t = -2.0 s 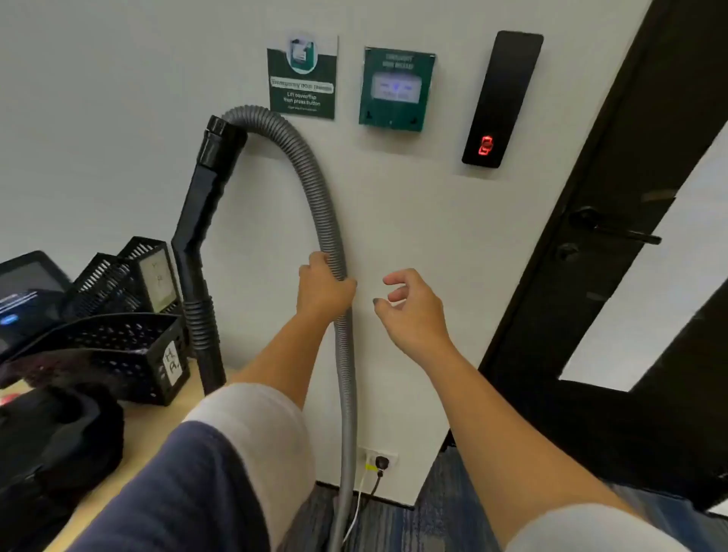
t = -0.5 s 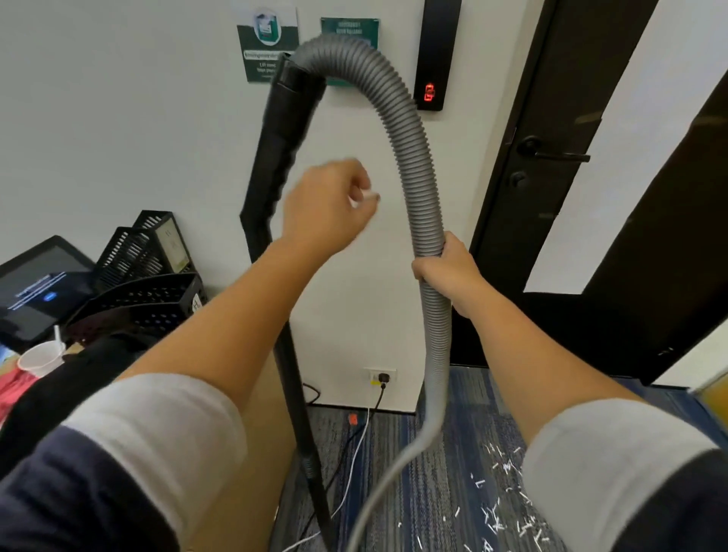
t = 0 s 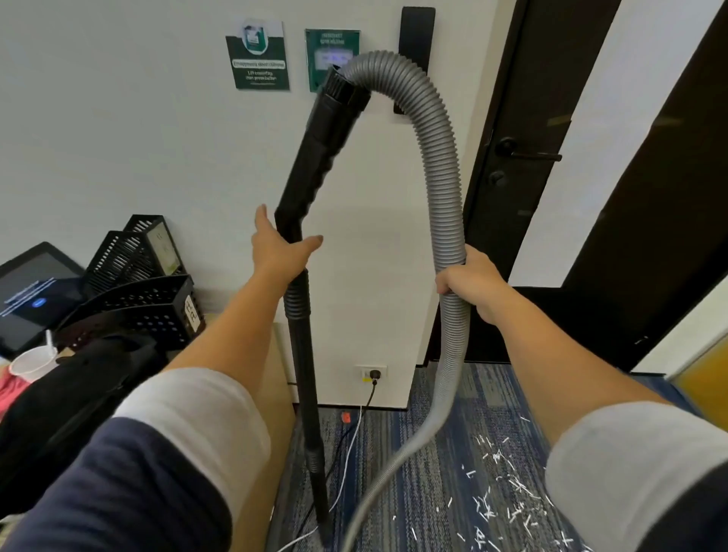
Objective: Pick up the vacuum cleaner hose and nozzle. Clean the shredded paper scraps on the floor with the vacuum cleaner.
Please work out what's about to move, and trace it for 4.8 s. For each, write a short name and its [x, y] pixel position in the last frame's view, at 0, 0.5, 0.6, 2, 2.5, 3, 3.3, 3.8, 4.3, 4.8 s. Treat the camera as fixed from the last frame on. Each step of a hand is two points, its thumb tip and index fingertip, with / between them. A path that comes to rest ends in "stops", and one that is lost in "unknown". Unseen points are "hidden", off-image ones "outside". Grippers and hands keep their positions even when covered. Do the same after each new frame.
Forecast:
black vacuum wand with grey ribbed hose: [296, 279] [342, 347] [367, 394] outside outside outside outside outside outside outside
left hand: [321, 239]/[270, 207] [368, 271]/[344, 263] [406, 301]/[375, 286] unknown
right hand: [441, 288]/[437, 267] [376, 350]/[415, 294] [348, 409]/[389, 347] outside outside outside outside outside outside outside

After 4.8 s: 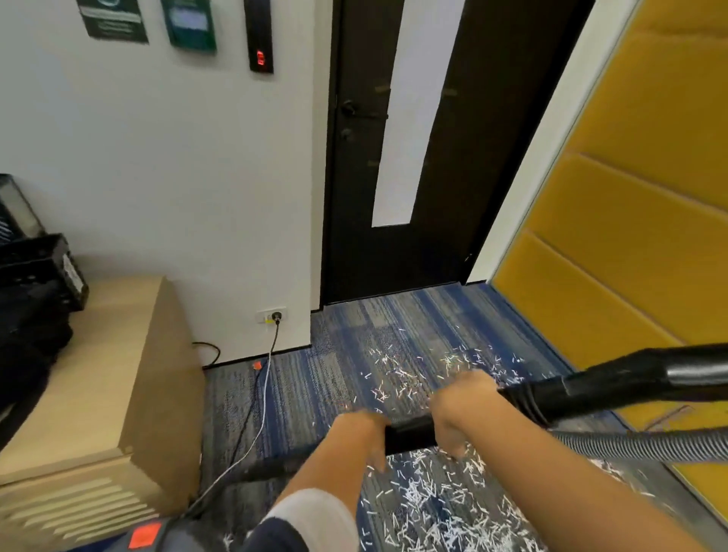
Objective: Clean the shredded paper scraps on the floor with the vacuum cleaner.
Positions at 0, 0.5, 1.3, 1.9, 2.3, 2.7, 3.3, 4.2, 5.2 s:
black vacuum wand with grey ribbed hose: [500, 406] [556, 458] [504, 405] [499, 400] [503, 405] [510, 407] [508, 392] [513, 362] [563, 387]
left hand: [381, 467]/[382, 440] [489, 430]/[496, 404] [505, 393]/[492, 392] [501, 397]/[491, 399] [500, 399]/[492, 399] [507, 397]/[497, 397] [507, 381]/[495, 381] [505, 347]/[502, 337] [556, 378]/[538, 377]
right hand: [454, 442]/[447, 416] [611, 501]/[555, 439] [506, 405]/[496, 390] [511, 409]/[496, 388] [513, 418]/[497, 396] [514, 413]/[502, 399] [510, 395]/[500, 384] [512, 374]/[508, 358] [575, 403]/[558, 385]

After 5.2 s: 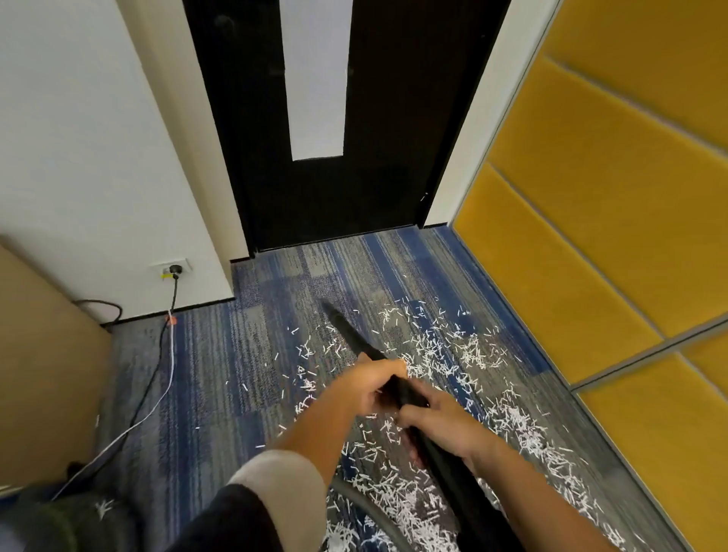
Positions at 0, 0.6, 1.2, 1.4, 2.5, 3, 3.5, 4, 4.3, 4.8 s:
black vacuum wand with grey ribbed hose: [404, 394] [410, 452] [399, 446] [396, 456] [386, 447] [381, 464] [390, 492] [375, 508] [356, 510] [336, 500]
left hand: [406, 378]/[394, 371] [390, 407]/[369, 393] [391, 424]/[377, 417] [391, 435]/[378, 422] [381, 430]/[383, 429] [378, 443]/[377, 444] [391, 469]/[388, 473] [372, 478]/[371, 499] [358, 478]/[356, 504] [337, 467]/[330, 484]
right hand: [397, 426]/[386, 397] [425, 517]/[405, 462] [403, 472]/[397, 447] [405, 483]/[406, 475] [383, 473]/[370, 438] [383, 494]/[367, 459] [397, 528]/[374, 488] [384, 550]/[357, 505] outside/[341, 508] [339, 544]/[318, 491]

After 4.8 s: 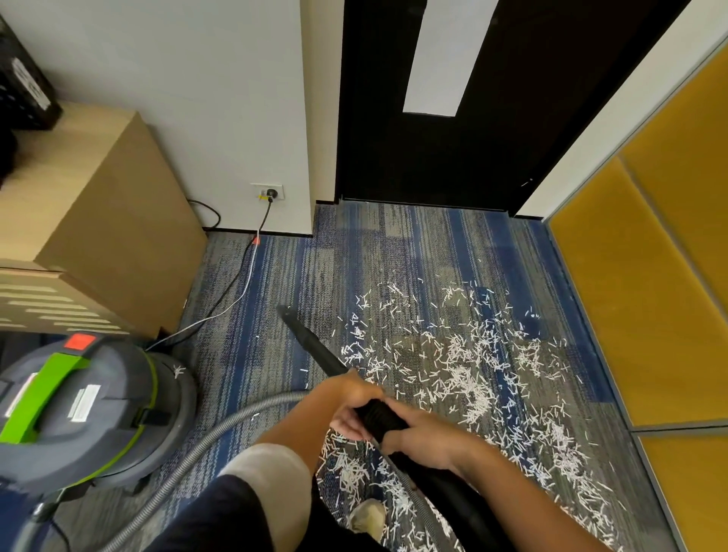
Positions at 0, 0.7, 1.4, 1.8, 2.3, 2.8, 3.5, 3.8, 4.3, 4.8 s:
black vacuum wand with grey ribbed hose: [380, 418] [407, 417] [455, 421] [456, 412] [394, 381] [379, 376] [379, 368] [379, 362] [380, 362] [362, 375]
left hand: [386, 393]/[373, 407] [413, 390]/[401, 391] [459, 399]/[450, 388] [460, 400]/[461, 386] [401, 376]/[405, 378] [386, 371]/[389, 369] [386, 360]/[390, 357] [383, 358]/[384, 368] [387, 355]/[396, 349] [368, 367]/[383, 353]
right hand: [380, 448]/[368, 403] [403, 442]/[393, 402] [449, 443]/[440, 402] [446, 426]/[442, 398] [379, 392]/[390, 363] [363, 381]/[374, 356] [361, 372]/[371, 350] [362, 368]/[371, 344] [364, 368]/[375, 345] [343, 376]/[363, 345]

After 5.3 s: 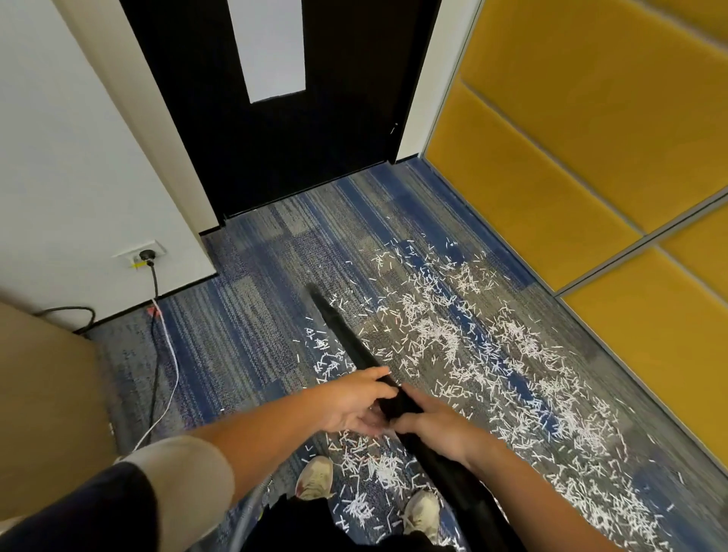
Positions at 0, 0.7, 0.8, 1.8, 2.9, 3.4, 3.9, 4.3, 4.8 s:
black vacuum wand with grey ribbed hose: [399, 406] [393, 379] [390, 372] [397, 369] [395, 378] [400, 373] [417, 378] [418, 369] [411, 376]
left hand: [397, 396]/[392, 369] [392, 373]/[385, 343] [390, 369]/[384, 339] [395, 371]/[391, 344] [406, 367]/[386, 339] [405, 371]/[394, 341] [415, 375]/[410, 348] [421, 370]/[412, 343] [422, 355]/[405, 328]
right hand: [389, 428]/[380, 392] [387, 395]/[388, 361] [382, 390]/[384, 358] [387, 380]/[387, 357] [386, 381]/[385, 367] [392, 379]/[393, 365] [407, 381]/[408, 368] [407, 382]/[405, 367] [399, 369]/[401, 360]

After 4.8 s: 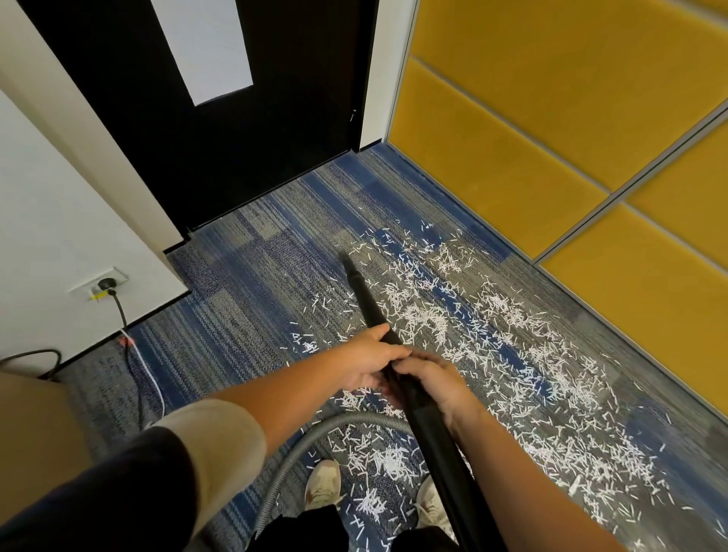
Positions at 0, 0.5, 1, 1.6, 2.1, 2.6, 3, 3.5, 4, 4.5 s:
black vacuum wand with grey ribbed hose: [403, 376] [422, 361] [419, 359] [424, 345] [420, 354] [462, 339] [468, 331] [474, 324] [475, 330] [511, 313]
left hand: [411, 352]/[390, 325] [436, 344]/[414, 320] [430, 343]/[409, 317] [430, 325]/[405, 303] [427, 339]/[411, 321] [467, 325]/[450, 322] [471, 319]/[446, 309] [479, 306]/[451, 295] [475, 313]/[453, 297] [504, 295]/[495, 298]
right hand: [389, 371]/[390, 360] [410, 386]/[407, 360] [412, 385]/[406, 360] [409, 366]/[404, 340] [409, 382]/[404, 343] [467, 367]/[458, 348] [469, 352]/[457, 336] [464, 339]/[462, 313] [468, 352]/[466, 312] [511, 333]/[502, 302]

